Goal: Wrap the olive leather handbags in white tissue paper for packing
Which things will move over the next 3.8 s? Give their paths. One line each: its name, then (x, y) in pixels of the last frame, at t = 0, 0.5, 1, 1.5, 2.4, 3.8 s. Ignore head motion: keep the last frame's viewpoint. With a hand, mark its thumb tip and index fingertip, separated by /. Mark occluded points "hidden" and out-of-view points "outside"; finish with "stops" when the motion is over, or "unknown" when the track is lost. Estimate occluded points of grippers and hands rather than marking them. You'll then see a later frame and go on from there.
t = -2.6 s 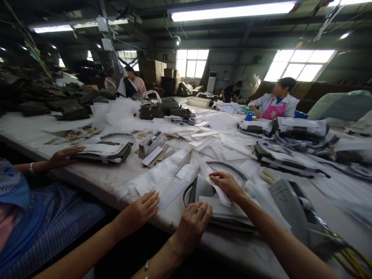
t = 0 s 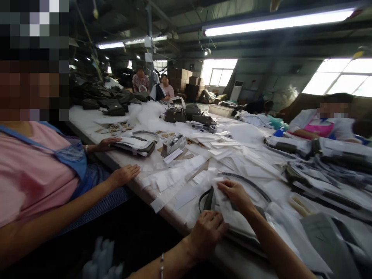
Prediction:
olive leather handbag: (238, 221) (237, 220) (236, 219) (246, 220) (247, 218) (241, 217)
translucent white tissue strip: (221, 198) (205, 173) (216, 191) (230, 206) (253, 227) (226, 196)
folded white tissue sheet: (241, 223) (237, 222) (234, 221) (238, 221) (241, 220) (241, 219)
right hand: (218, 183)/(219, 189) (200, 152)/(204, 160) (204, 172)/(208, 174) (237, 222)/(234, 210) (249, 212)/(251, 211) (226, 174)/(229, 168)

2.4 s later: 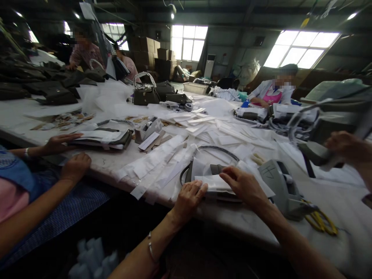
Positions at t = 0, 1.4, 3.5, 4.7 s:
olive leather handbag: (220, 180) (215, 181) (230, 172) (227, 181)
translucent white tissue strip: (224, 186) (203, 167) (204, 172) (214, 177)
folded white tissue sheet: (215, 183) (215, 182) (229, 169) (233, 184)
left hand: (201, 194)/(208, 186) (200, 192)/(208, 185) (195, 190)/(204, 173) (206, 193)/(215, 184)
right hand: (221, 175)/(222, 174) (202, 148)/(204, 142) (207, 193)/(205, 198) (215, 175)/(209, 176)

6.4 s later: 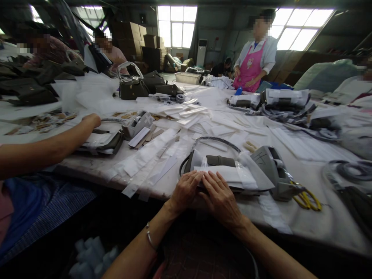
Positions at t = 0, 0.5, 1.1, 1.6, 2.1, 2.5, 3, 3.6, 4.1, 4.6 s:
piece of clear tape: hidden hidden hidden hidden (206, 208) (204, 179) (203, 172) (201, 171) hidden hidden
left hand: (200, 186)/(205, 175) (198, 187)/(206, 179) (204, 184)/(206, 184) (204, 186)/(205, 185) (204, 185)/(205, 186) (203, 189)/(206, 186) (204, 181)/(204, 183) (204, 179)/(204, 183) (204, 175)/(203, 179) (203, 175)/(202, 178)
right hand: (202, 192)/(200, 177) (208, 188)/(202, 183) (209, 188)/(203, 185) (208, 208)/(199, 200) (211, 204)/(207, 209) (206, 179)/(204, 182) (204, 164)/(209, 170) (212, 168)/(210, 168) (214, 165)/(210, 158) (207, 173)/(204, 174)

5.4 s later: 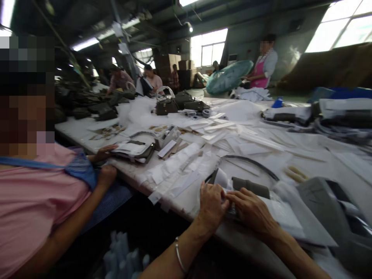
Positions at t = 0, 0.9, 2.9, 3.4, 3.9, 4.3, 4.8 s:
olive leather handbag: (253, 205) (242, 199) (255, 200) (249, 199) (248, 199) stops
folded white tissue sheet: (267, 211) hidden (267, 203) (260, 201) (256, 202) stops
piece of clear tape: hidden hidden hidden outside (295, 240) (221, 188) (221, 190)
left hand: (227, 198)/(223, 197) (237, 216)/(233, 207) (239, 219)/(234, 200) (235, 215)/(235, 203) stops

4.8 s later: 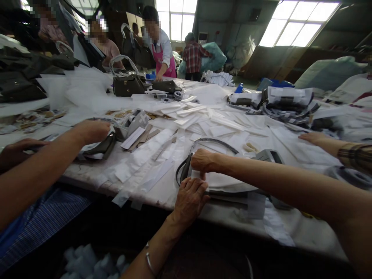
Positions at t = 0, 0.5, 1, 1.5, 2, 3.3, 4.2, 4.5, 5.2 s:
olive leather handbag: (218, 180) (219, 179) (222, 178) (222, 178) (221, 178) (219, 178) (209, 173) stops
translucent white tissue strip: hidden hidden (201, 173) (201, 170) (189, 168) stops
folded white tissue sheet: (226, 182) (224, 181) (228, 179) (226, 181) (221, 180) (219, 180) (206, 173) stops
translucent white tissue strip: (276, 226) (276, 226) (276, 226) (276, 226) (276, 226) (266, 207) (236, 173) stops
piece of clear tape: hidden hidden hidden hidden (257, 246) (257, 246) (222, 230) (219, 222) (220, 244)
left hand: (209, 195)/(209, 185) (208, 195)/(209, 185) (209, 194)/(210, 185) (225, 199)/(226, 182) (235, 194)/(243, 186) (237, 196)/(246, 189) (218, 192)/(229, 187) stops
right hand: (197, 175)/(200, 170) (201, 168)/(201, 158) (249, 166)/(246, 161) (246, 196)/(241, 183) (270, 185)/(269, 174) (256, 198)/(250, 198) (233, 228)/(227, 227) (228, 220)/(223, 221) (234, 196)/(224, 188)

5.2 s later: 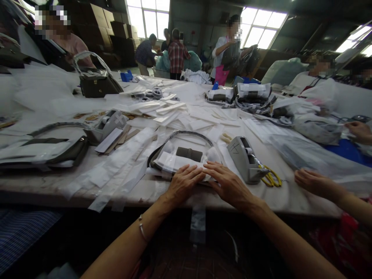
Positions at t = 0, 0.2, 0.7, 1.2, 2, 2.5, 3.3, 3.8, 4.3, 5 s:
translucent white tissue strip: (212, 159) (212, 158) (213, 161) (214, 161) (213, 160) (211, 157) (208, 166) stops
piece of clear tape: (198, 225) (198, 225) (198, 225) (198, 225) (208, 186) (205, 170) stops
left hand: (198, 180)/(206, 174) (197, 180)/(206, 173) (196, 182)/(205, 178) (196, 185)/(205, 181) (201, 184)/(205, 179) (202, 172)/(202, 172) (209, 178)/(208, 179) stops
right hand: (210, 180)/(201, 174) (210, 178)/(203, 181) (211, 187)/(202, 186) (214, 208)/(201, 200) (213, 182)/(203, 181) (205, 169)/(209, 173) (203, 160)/(204, 163) (206, 159)/(208, 155) (208, 154)/(209, 153) (206, 159)/(207, 157)

